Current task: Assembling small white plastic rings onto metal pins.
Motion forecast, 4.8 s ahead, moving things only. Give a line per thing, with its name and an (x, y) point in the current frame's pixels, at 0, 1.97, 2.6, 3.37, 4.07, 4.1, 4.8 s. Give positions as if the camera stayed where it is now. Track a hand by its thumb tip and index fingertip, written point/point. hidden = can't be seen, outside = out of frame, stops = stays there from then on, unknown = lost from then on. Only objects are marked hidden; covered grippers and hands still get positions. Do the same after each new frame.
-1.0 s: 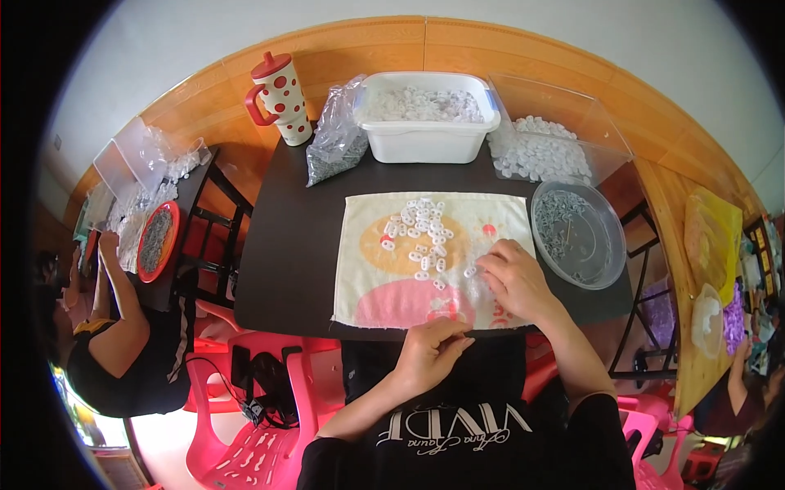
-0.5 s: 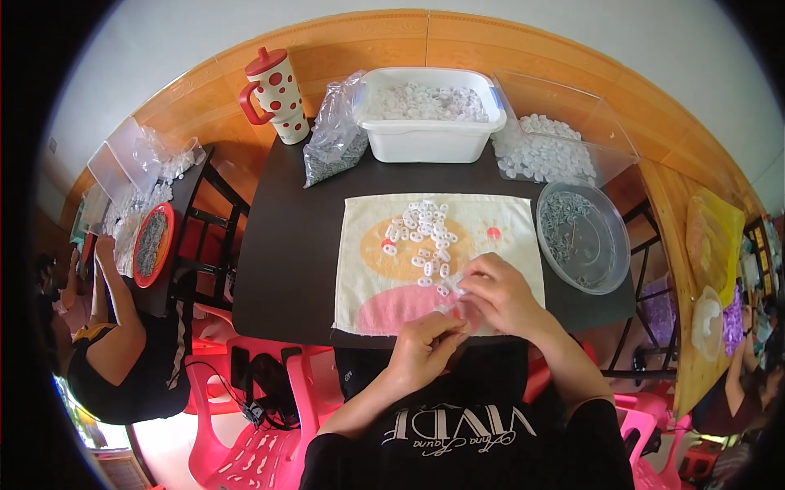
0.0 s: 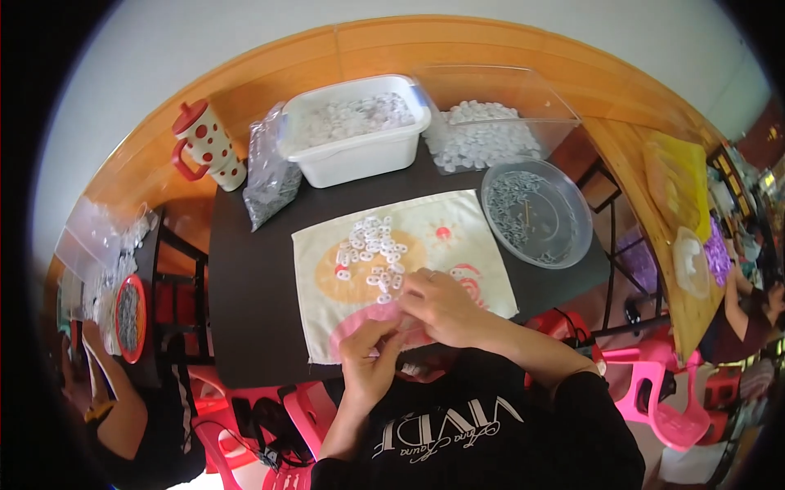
small metal pin: hidden (539, 228) (436, 302) hidden hidden hidden hidden
left hand: (400, 334)/(400, 325) (412, 319)/(415, 317) (420, 314)/(421, 300) (422, 324)/(414, 291) (425, 326)/(416, 294) stops
right hand: (417, 313)/(406, 305) (545, 228)/(550, 230) (444, 300)/(442, 299) (438, 306)/(436, 305) stops

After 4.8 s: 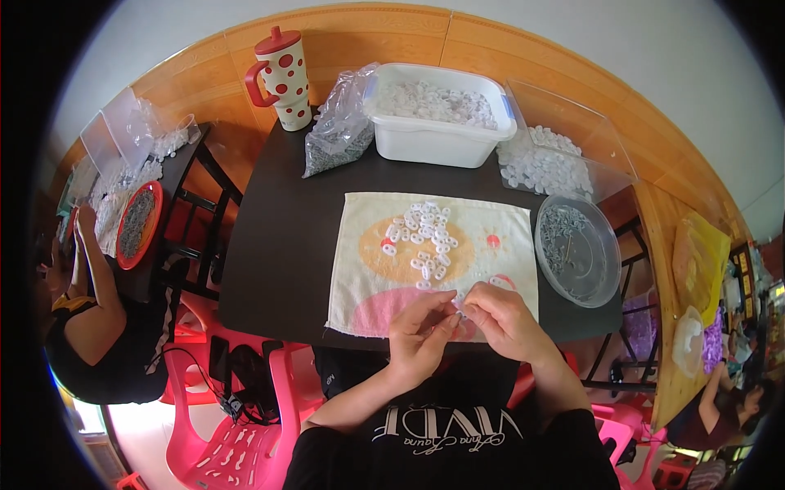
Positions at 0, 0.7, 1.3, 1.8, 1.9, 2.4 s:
right hand: (469, 309)/(469, 307) (468, 306)/(460, 297) (464, 303)/(462, 298) (506, 283)/(501, 275) (504, 286)/(499, 278) (487, 287)/(483, 281)

